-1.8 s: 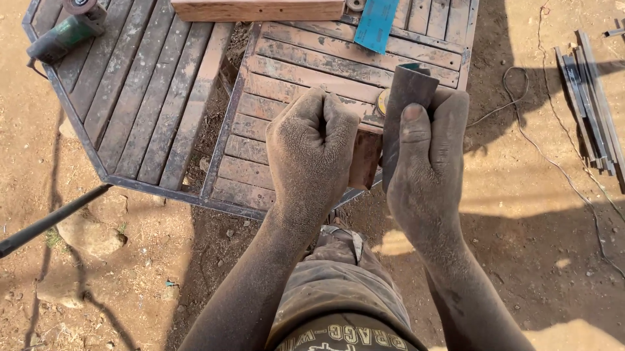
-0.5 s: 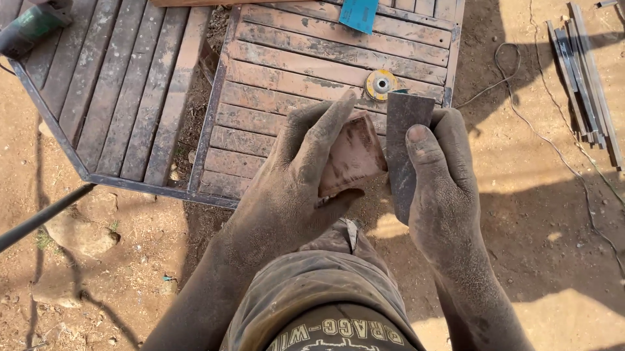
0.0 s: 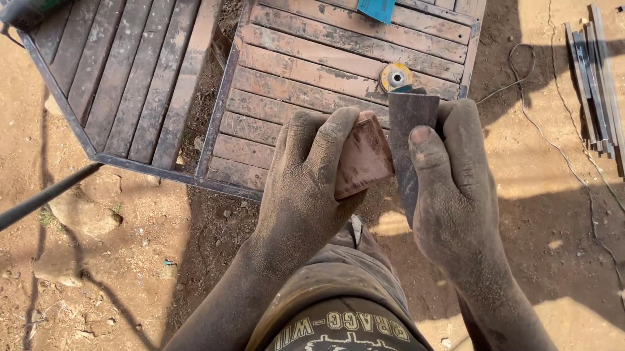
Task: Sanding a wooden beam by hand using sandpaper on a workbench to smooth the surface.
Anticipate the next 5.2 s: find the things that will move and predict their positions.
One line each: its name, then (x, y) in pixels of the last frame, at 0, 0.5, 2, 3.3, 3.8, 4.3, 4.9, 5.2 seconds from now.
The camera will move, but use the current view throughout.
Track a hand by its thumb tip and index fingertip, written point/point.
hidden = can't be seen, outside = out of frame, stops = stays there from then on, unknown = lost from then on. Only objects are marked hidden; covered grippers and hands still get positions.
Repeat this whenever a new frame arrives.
wooden beam with tapered end: (364, 156) (345, 160) (314, 147) (378, 93) (455, 94) (559, 98) (584, 115) (590, 134)
folded dark sandpaper: (406, 141) (385, 157) (385, 127) (423, 118) (499, 124) (595, 95) outside (623, 120)
left hand: (363, 182)/(357, 111) (345, 184)/(337, 113) (329, 181)/(309, 108) (340, 52)/(370, 58) (449, 44)/(473, 51) (566, 45)/(561, 59) (611, 51)/(596, 62) (609, 79)/(594, 90)
right hand: (426, 134)/(424, 146) (399, 153)/(401, 168) (398, 113)/(373, 102) (433, 125)/(424, 103) (515, 125)/(506, 93) (616, 96)/(579, 101) outside/(618, 117) outside/(609, 130)

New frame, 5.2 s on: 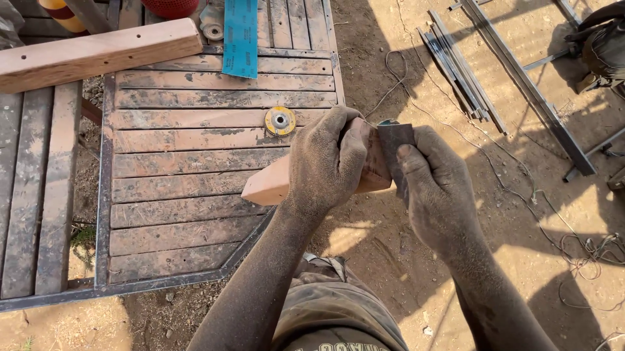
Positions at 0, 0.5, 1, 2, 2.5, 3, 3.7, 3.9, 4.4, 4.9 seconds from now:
wooden beam with tapered end: (369, 168) (390, 187) (385, 202) (259, 200) (273, 181) (317, 190) (310, 180) (296, 165) (280, 161) (300, 155)
folded dark sandpaper: (394, 146) (416, 152) (410, 192) (313, 205) (306, 177) (369, 157) (361, 139) (358, 139) (328, 177) (317, 117)
left hand: (359, 125)/(361, 131) (379, 152)/(383, 143) (381, 156)/(388, 152) (223, 209)/(245, 134) (297, 223)/(251, 138) (331, 231)/(318, 147) (324, 218)/(305, 143) (308, 201)/(281, 130) (308, 189)/(259, 130) (326, 174)/(283, 124)
right hand: (405, 150)/(391, 155) (429, 151)/(406, 152) (419, 198)/(400, 212) (324, 203)/(307, 184) (308, 190)/(300, 148) (364, 176)/(365, 139) (348, 154)/(351, 117) (339, 156)/(348, 114) (322, 209)/(306, 177) (327, 144)/(307, 126)

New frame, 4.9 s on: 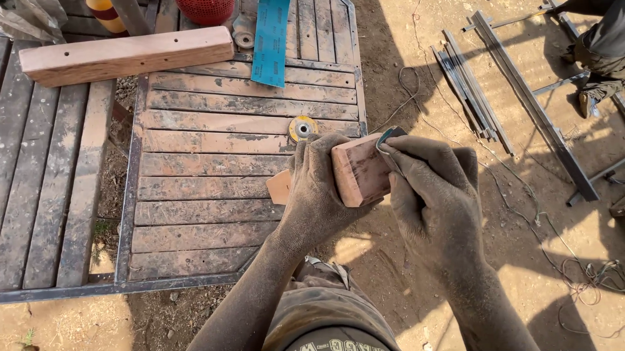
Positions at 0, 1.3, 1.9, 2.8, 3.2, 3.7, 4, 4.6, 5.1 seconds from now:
wooden beam with tapered end: (356, 172) (319, 145) (354, 195) (357, 182) (291, 152) (279, 145) (291, 136) (317, 129) (310, 128)
folded dark sandpaper: (393, 141) (392, 174) (400, 193) (398, 181) (376, 181) (347, 150) (347, 124) (377, 127) (355, 136)
left hand: (379, 192)/(344, 142) (353, 180)/(285, 118) (378, 235)/(345, 159) (370, 214)/(331, 176) (328, 187)/(275, 128) (315, 172)/(263, 119) (327, 161)/(283, 106) (344, 155)/(311, 100) (338, 155)/(295, 94)
right hand: (400, 167)/(381, 149) (396, 176)/(387, 133) (404, 187)/(393, 160) (400, 205)/(390, 165) (372, 202)/(364, 152) (354, 191)/(318, 166) (363, 205)/(320, 136) (392, 205)/(354, 134) (356, 197)/(325, 143)

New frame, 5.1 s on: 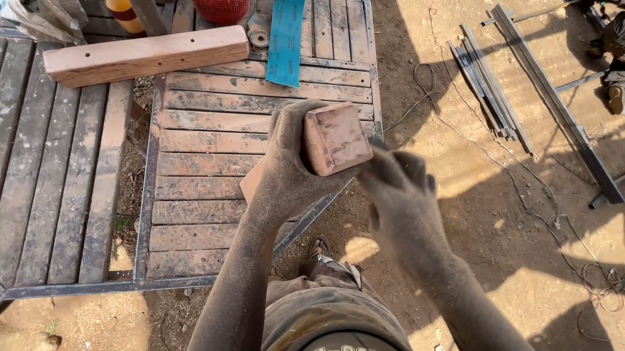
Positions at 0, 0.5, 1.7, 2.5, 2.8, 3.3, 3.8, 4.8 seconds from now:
wooden beam with tapered end: (334, 141) (310, 144) (309, 192) (368, 183) (366, 186) (348, 184) (342, 189) (355, 180)
folded dark sandpaper: (377, 146) (360, 133) (423, 148) (427, 173) (419, 177) (398, 198) (391, 188) (409, 168)
left hand: (362, 168)/(320, 107) (341, 161)/(300, 114) (400, 206)/(392, 151) (396, 200)/(364, 158) (394, 196)/(360, 159) (373, 196)/(333, 159) (376, 204)/(327, 165) (383, 188)/(342, 160)
right hand: (376, 208)/(346, 154) (376, 204)/(331, 149) (417, 222)/(392, 157) (427, 243)/(406, 181) (419, 237)/(402, 189) (403, 261)/(369, 217) (394, 238)/(365, 211) (417, 227)/(384, 180)

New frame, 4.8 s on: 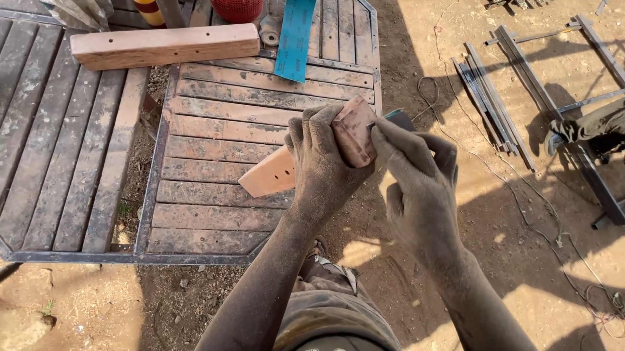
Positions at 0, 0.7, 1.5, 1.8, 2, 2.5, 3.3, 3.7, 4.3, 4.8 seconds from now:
wooden beam with tapered end: (350, 135) (339, 140) (280, 165) (284, 167) (283, 166) (276, 170) (268, 166) (306, 132) (297, 119) (303, 116)
folded dark sandpaper: (398, 121) (381, 128) (374, 111) (382, 94) (380, 98) (378, 86) (355, 94) (368, 109) (352, 105) (355, 108)
left hand: (376, 145)/(338, 113) (364, 149)/(331, 115) (368, 154)/(343, 110) (373, 157)/(344, 109) (376, 156)/(340, 110) (371, 153)/(330, 106) (359, 154)/(323, 112) (337, 153)/(286, 102) (325, 137)/(283, 93) (328, 138)/(292, 89)
right hand: (406, 181)/(375, 130) (383, 184)/(360, 143) (376, 169)/(343, 123) (388, 146)/(356, 104) (375, 144)/(358, 104) (375, 141)/(346, 96) (366, 146)/(336, 110) (392, 160)/(359, 120) (365, 150)/(327, 124) (371, 162)/(337, 122)

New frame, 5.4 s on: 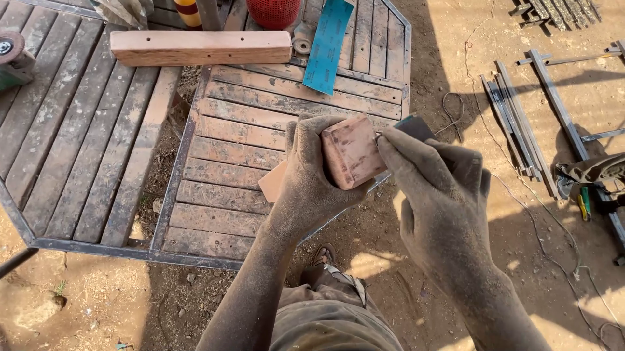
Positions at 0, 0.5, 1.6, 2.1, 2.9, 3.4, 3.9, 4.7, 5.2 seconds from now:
wooden beam with tapered end: (349, 153) (353, 163) (350, 161) (346, 164) (315, 151) (312, 157) (314, 156) (220, 182) (225, 179)
folded dark sandpaper: (412, 130) (417, 147) (411, 148) (411, 161) (377, 168) (364, 207) (354, 200) (265, 221) (274, 185)
left hand: (370, 183)/(340, 125) (377, 188)/(347, 135) (377, 187)/(341, 135) (370, 195)/(335, 137) (347, 162)/(284, 135) (334, 189)/(281, 141) (321, 186)/(298, 116) (201, 175)/(199, 146) (198, 177)/(209, 148)
right hand: (417, 201)/(382, 142) (434, 223)/(388, 162) (435, 216)/(386, 161) (436, 227)/(386, 175) (390, 211)/(377, 172) (357, 214)/(350, 171) (336, 219)/(348, 159) (253, 248)/(251, 181) (285, 250)/(248, 197)

